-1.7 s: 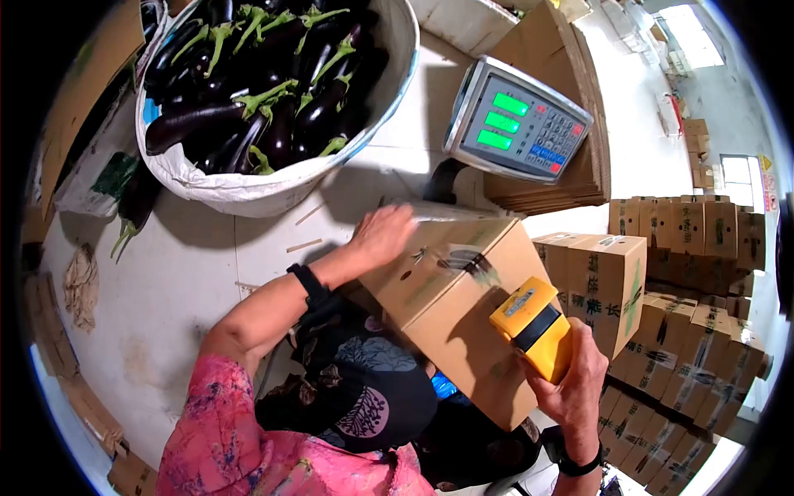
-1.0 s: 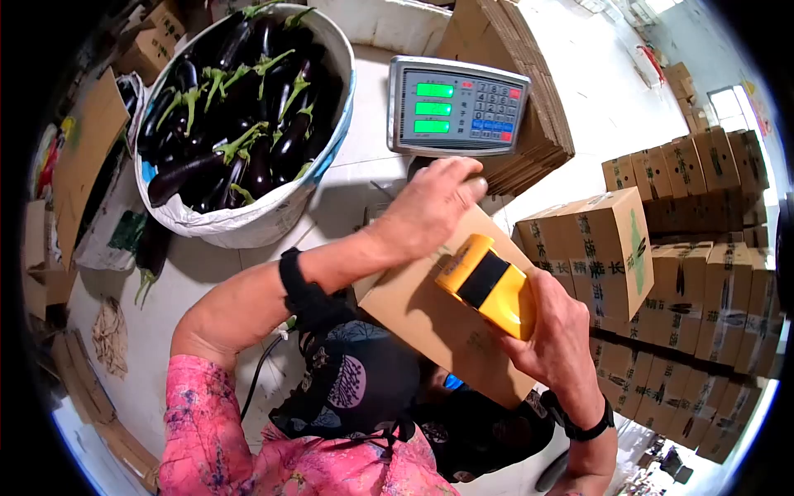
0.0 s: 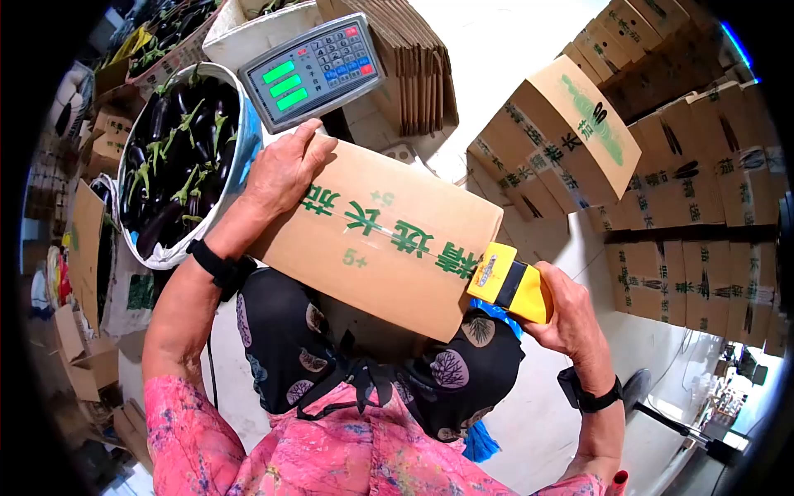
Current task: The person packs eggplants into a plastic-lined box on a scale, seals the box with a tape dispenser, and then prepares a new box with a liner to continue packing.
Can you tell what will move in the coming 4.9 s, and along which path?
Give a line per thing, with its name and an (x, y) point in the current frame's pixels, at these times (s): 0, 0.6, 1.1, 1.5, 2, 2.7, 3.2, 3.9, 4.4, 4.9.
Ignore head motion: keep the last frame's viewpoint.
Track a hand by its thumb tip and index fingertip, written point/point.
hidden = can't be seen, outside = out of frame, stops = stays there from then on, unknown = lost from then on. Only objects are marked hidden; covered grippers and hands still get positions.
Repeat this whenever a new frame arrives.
cardboard box with green print: (372, 236) (376, 239) (370, 237) (369, 239) (375, 232) (366, 214) (367, 279) (371, 242) (379, 234) (383, 240)
yellow tape dispenser: (510, 284) (499, 301) (534, 284) (506, 261) (502, 269) stops
left hand: (327, 145)/(315, 123) (329, 142)/(321, 123) (332, 140)/(324, 120) (332, 139)/(326, 119) (329, 135)/(324, 119) (290, 123)/(280, 113) (238, 117)/(256, 115) (336, 189)/(328, 187) (304, 190)/(315, 194) (322, 215)/(328, 227)
right hand: (517, 313)/(532, 271) (502, 321)/(518, 295) (494, 284)/(497, 267) (502, 259)/(513, 262) (531, 218)/(518, 191) (461, 219)/(452, 229) (521, 239)/(522, 196) (418, 239)/(465, 211) (486, 221)/(478, 231) (441, 226)/(452, 218)

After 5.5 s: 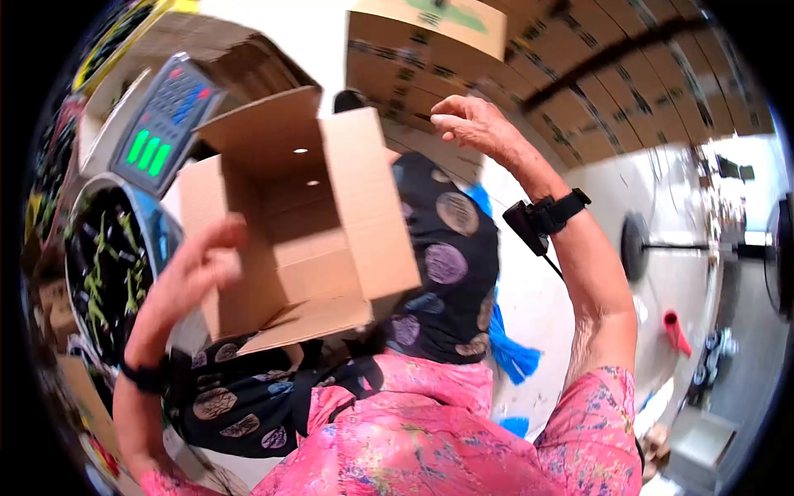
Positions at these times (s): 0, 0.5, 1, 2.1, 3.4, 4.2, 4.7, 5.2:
cardboard box with green print: (295, 223) (332, 222) (338, 221) (280, 236) stops
blue plastic liner bag: hidden (472, 271) (467, 271) (557, 259) (347, 208) (358, 290) (349, 314) (314, 216)
left hand: (237, 275)/(236, 226) (331, 351)/(346, 326) (353, 359)/(343, 325) (544, 330)/(539, 278) (246, 173)/(252, 160) (404, 390)/(430, 373) (327, 268)/(321, 256) (166, 222)/(179, 208)
right hand: (433, 123)/(434, 120) (482, 309)/(490, 304) (462, 294)/(466, 297) (617, 245)/(594, 215) (432, 294)/(433, 286) (438, 238)/(402, 238) (349, 322)/(369, 306) (521, 167)/(507, 152)

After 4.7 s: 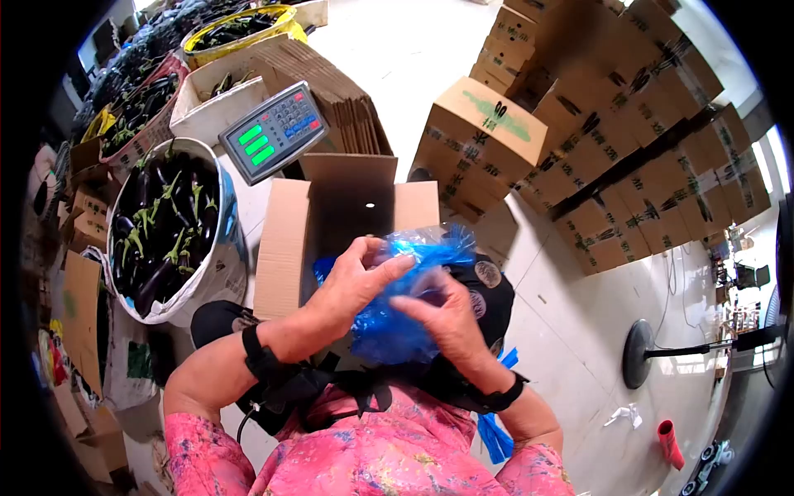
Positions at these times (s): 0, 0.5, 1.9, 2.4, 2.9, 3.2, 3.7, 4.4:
blue plastic liner bag: (399, 298) (392, 234) (343, 227) (328, 234) (338, 198) (348, 195) (354, 215) (345, 194)
left hand: (400, 258)/(392, 257) (288, 192)/(299, 189) (286, 273)/(305, 260) (241, 212)/(256, 206) (250, 171)/(256, 178) (265, 183)/(271, 188) (275, 252)/(278, 258) (302, 251)/(305, 236)
right hand: (399, 302)/(414, 298) (535, 243)/(527, 231) (379, 240)/(355, 193) (397, 231)/(404, 213) (424, 156)/(431, 156) (416, 130)/(418, 132) (450, 207)/(451, 209) (412, 217)/(408, 212)

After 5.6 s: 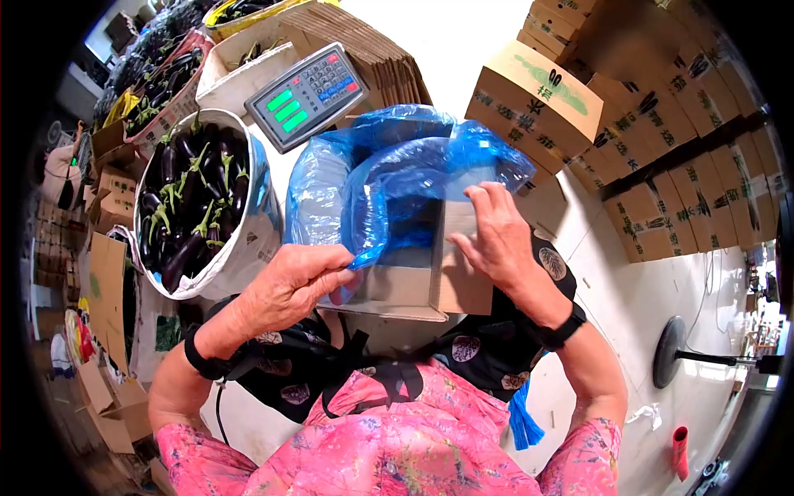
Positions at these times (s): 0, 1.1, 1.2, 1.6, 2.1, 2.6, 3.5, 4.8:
blue plastic liner bag: (397, 186) (358, 214) (356, 228) (365, 240) (397, 242) (382, 240) (371, 254) (379, 229)
left hand: (349, 275)/(341, 283) (349, 353)/(362, 344) (329, 360)/(337, 352) (339, 358)/(351, 345) (369, 366)/(383, 346) (364, 330)/(369, 321) (359, 358)/(367, 352) (364, 340)/(372, 331)
right hand: (461, 230)/(470, 191) (392, 189)/(379, 188) (412, 231)/(399, 231) (429, 315)/(418, 319) (522, 305)/(513, 301) (491, 290)/(492, 291) (524, 194)/(529, 193) (505, 124)/(526, 117)

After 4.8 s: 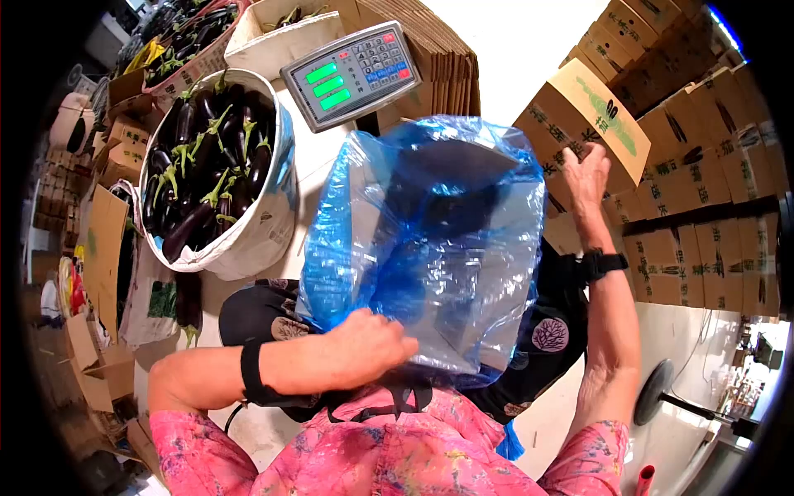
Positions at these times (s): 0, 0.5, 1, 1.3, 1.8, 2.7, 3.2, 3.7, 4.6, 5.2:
blue plastic liner bag: (424, 248) (411, 253) (383, 250) (395, 242) (390, 227) (434, 233) (403, 220) stops
long purple eggplant: (190, 228) (190, 228) (190, 228) (190, 228) (190, 228) (191, 219) (182, 232) (266, 185) (424, 276) hidden
left hand: (386, 360)/(396, 351) (383, 362)/(399, 332) (325, 227)/(324, 209) (387, 227)/(397, 213) (354, 164)/(360, 157) (188, 234)/(172, 216) (170, 245)/(187, 246) (207, 209)/(265, 189) (279, 259)/(292, 257) (214, 225)/(210, 209)
right hand: (562, 152)/(583, 148) (469, 228)/(509, 205) (479, 237)/(487, 216) (438, 256)/(428, 222) (493, 305)/(489, 300) (438, 255)/(437, 257) (432, 256)/(427, 259) (306, 186)/(316, 156) (395, 223)/(420, 229) (394, 255)/(397, 253)

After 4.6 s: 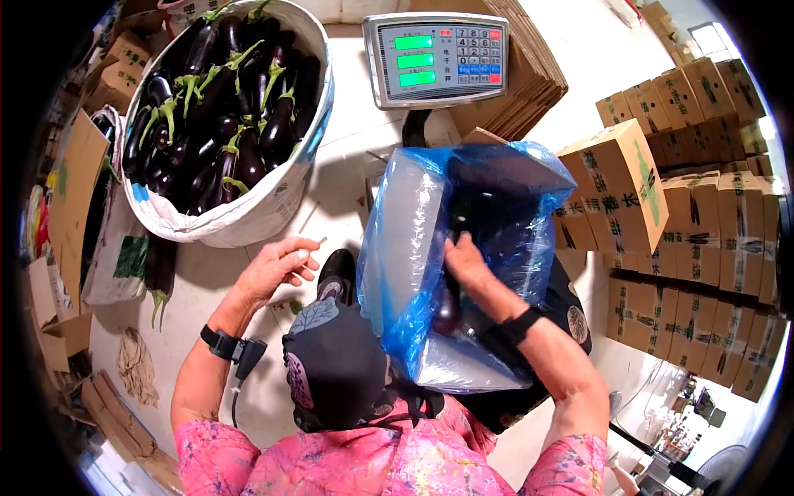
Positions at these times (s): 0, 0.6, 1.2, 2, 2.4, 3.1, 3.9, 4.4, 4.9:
stack of flattened cartons: (515, 68) (515, 68) (515, 68) (515, 68) (515, 68) (507, 22) (526, 34) (523, 21) (513, 14)
left hand: (306, 254)/(316, 250) (226, 198)/(222, 173) (246, 219)/(242, 195) (286, 370)/(287, 368) (288, 358)/(288, 357) (247, 226)/(253, 225) (529, 35)/(504, 16) outside (400, 10)/(395, 25)
right hand: (438, 233)/(455, 242) (417, 259)/(417, 256) (414, 256)/(413, 254) (472, 239)/(465, 226) (554, 103)/(559, 97) (532, 90)/(579, 81) (534, 99)/(567, 78) (527, 81)/(562, 65) (528, 74)/(558, 61)

